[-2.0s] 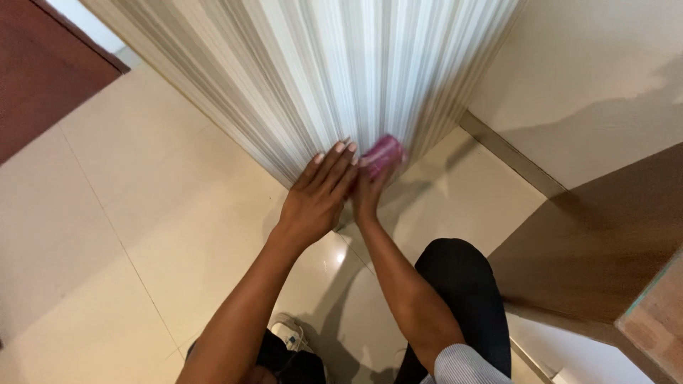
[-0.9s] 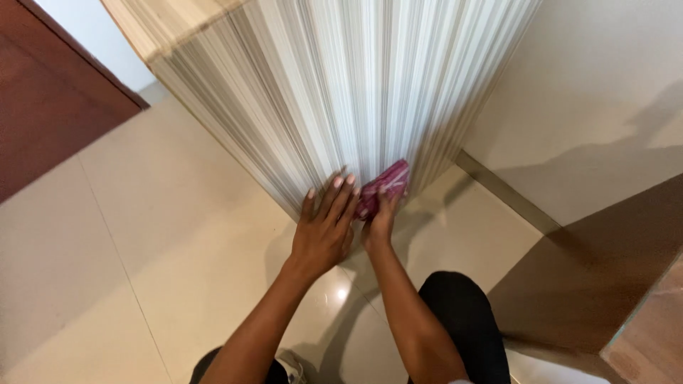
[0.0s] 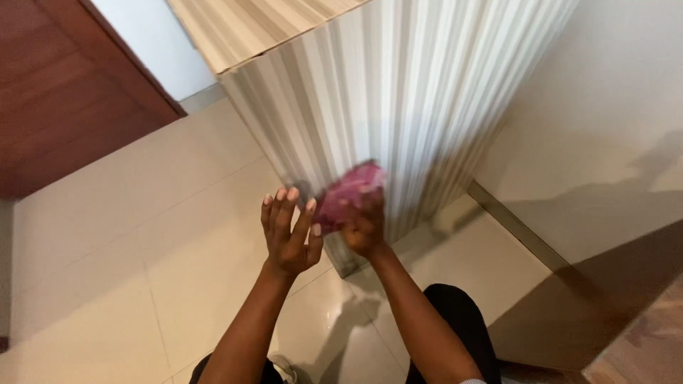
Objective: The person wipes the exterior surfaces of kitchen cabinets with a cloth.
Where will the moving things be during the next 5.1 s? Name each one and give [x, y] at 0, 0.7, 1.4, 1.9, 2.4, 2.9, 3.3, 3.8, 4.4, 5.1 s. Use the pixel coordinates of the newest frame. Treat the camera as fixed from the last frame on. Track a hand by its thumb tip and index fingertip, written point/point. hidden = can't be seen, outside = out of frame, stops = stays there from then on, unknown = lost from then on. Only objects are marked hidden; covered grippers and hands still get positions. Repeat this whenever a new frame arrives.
pink striped cloth: [350, 195] [362, 199] [368, 200] [388, 178] [385, 194] [368, 193] [391, 208] [410, 185] [417, 200] [433, 199]
left hand: [314, 223]/[311, 199] [324, 233]/[328, 215] [358, 222]/[339, 186] [310, 213]/[304, 194] [334, 215]/[343, 201] [331, 224]/[349, 210] [361, 241]/[375, 213] [376, 230]/[389, 200] [381, 226]/[396, 202] [415, 217]/[433, 187]
right hand: [333, 212]/[334, 196] [355, 222]/[369, 192] [369, 225]/[391, 174] [371, 205]/[415, 171] [359, 203]/[394, 183] [350, 212]/[367, 186] [389, 211]/[393, 197] [402, 201]/[421, 179] [410, 208]/[434, 186] [437, 196]/[439, 189]

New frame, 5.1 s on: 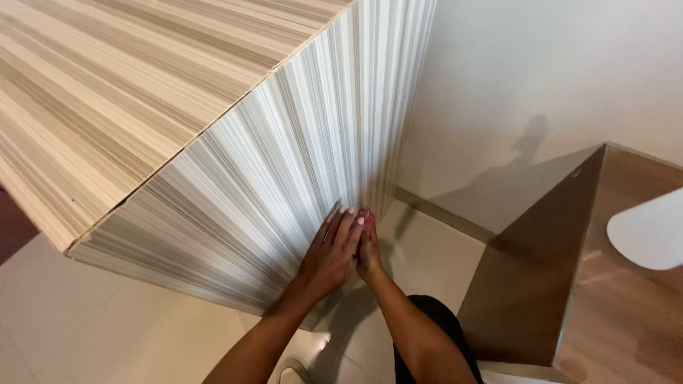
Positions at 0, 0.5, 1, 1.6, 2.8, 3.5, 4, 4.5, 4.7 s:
pink striped cloth: [366, 222] [372, 211] [373, 206] [371, 216] [388, 210] [389, 204] [390, 213] [396, 173] [391, 205]
left hand: [352, 252]/[358, 219] [362, 254]/[370, 216] [354, 251]/[362, 217] [357, 249]/[356, 219] [401, 234]/[387, 193] [377, 232]/[383, 199] [382, 236]/[383, 208] [379, 236]/[381, 210] [379, 240]/[379, 212]
right hand: [368, 220]/[369, 210] [369, 211]/[374, 195] [369, 216]/[377, 196] [368, 224]/[379, 207] [388, 213]/[389, 195] [389, 206]/[386, 202] [390, 217]/[391, 210] [393, 182]/[408, 167] [390, 204]/[399, 196]

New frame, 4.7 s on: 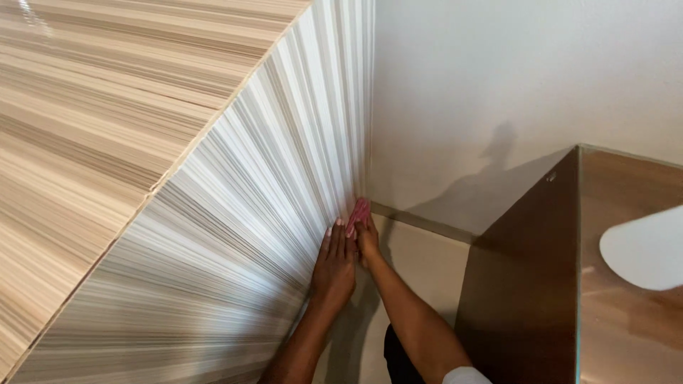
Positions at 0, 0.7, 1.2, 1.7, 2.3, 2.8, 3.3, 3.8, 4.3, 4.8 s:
pink striped cloth: [359, 214] [356, 179] [214, 248] [115, 330] [233, 333] outside [123, 374] [157, 383] [189, 358] [168, 358]
left hand: [350, 262]/[346, 231] [351, 269]/[344, 248] [337, 299]/[340, 284] [308, 334]/[307, 311] outside outside [173, 358]/[64, 379] [221, 375]/outside [209, 361]/[131, 357] [177, 356]/[124, 341]
right hand: [357, 215]/[366, 203] [368, 138]/[381, 117] [205, 294]/[196, 288] outside/[87, 381] [235, 350]/[240, 308] outside/[201, 362] [246, 372]/[229, 351] [263, 355]/[251, 332] [264, 352]/[256, 317] [261, 343]/[255, 313]

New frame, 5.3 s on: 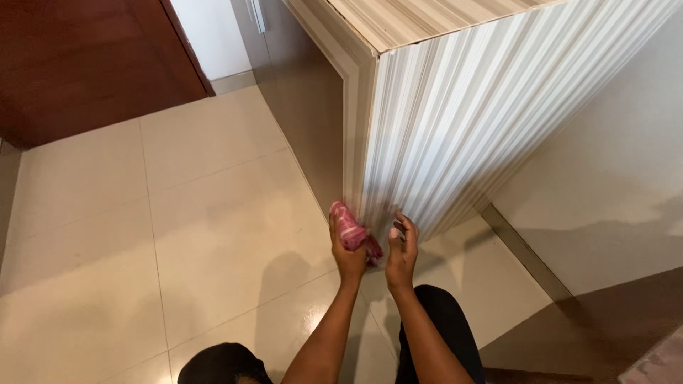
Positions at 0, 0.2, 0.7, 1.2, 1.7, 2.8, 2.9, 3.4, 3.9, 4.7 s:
pink striped cloth: [352, 229] [335, 242] [385, 218] [455, 144] [419, 136] [392, 173] [431, 155] [400, 156] [438, 177] [375, 205]
left hand: [368, 232]/[337, 210] [340, 241]/[320, 233] [401, 235]/[376, 187] [382, 189]/[354, 144] [349, 190]/[346, 149] [341, 204]/[341, 181] [342, 205]/[343, 183] [345, 219]/[343, 197] [350, 222]/[350, 204] [342, 235]/[341, 216]
right hand: [394, 229]/[398, 212] [384, 233]/[386, 215] [380, 261]/[405, 203] [424, 159]/[459, 144] [414, 144]/[451, 127] [358, 179]/[374, 166] [454, 166]/[460, 138] [383, 153]/[405, 129] [432, 181]/[440, 158] [368, 220]/[379, 203]

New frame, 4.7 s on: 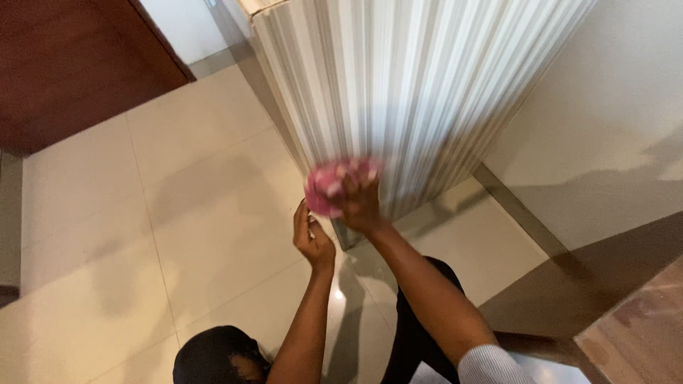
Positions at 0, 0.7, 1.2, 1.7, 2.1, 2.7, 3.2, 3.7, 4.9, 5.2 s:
pink striped cloth: [336, 185] [406, 162] [442, 118] [435, 133] [398, 113] [465, 88] [489, 87] [475, 79] [473, 77] [512, 70]
left hand: [312, 218]/[308, 199] [325, 217]/[326, 198] [359, 195]/[368, 172] [365, 184]/[367, 141] [377, 193]/[376, 158] [403, 207]/[405, 168] [404, 193]/[403, 154] [408, 192]/[406, 157] [424, 184]/[426, 150] [425, 172]/[429, 126]
right hand: [332, 201]/[337, 183] [371, 167]/[391, 144] [429, 128]/[474, 111] [420, 144]/[465, 124] [365, 129]/[395, 105] [460, 101]/[499, 71] [481, 93]/[521, 64] [464, 108]/[504, 60] [472, 89]/[516, 44] [493, 86]/[528, 57]

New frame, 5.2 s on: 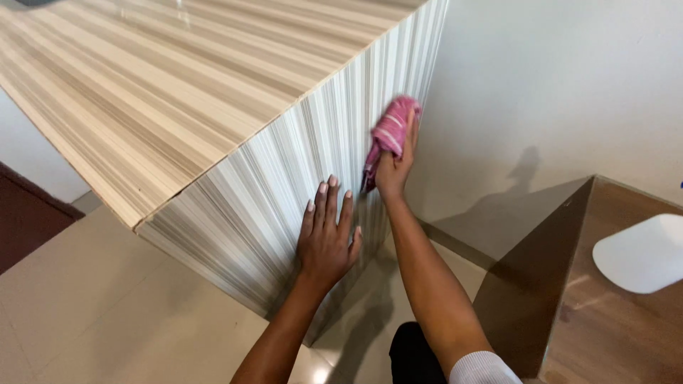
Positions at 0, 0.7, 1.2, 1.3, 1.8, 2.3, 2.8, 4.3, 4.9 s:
pink striped cloth: [393, 130] [374, 158] [385, 159] [380, 154] [371, 161] [389, 160] [379, 178] [385, 101] [367, 174]
left hand: [356, 232]/[346, 194] [353, 214]/[339, 174] [361, 208]/[351, 166] [371, 205]/[350, 168] [374, 211]/[349, 170] [365, 203]/[360, 169] [372, 202]/[354, 167] [370, 210]/[359, 181] [366, 228]/[360, 195]
right hand: [384, 145]/[400, 119] [369, 169]/[390, 142] [383, 167]/[399, 148] [372, 165]/[392, 134] [369, 160]/[391, 138] [389, 163]/[402, 143] [377, 179]/[397, 160] [380, 120]/[402, 93] [355, 199]/[370, 174]

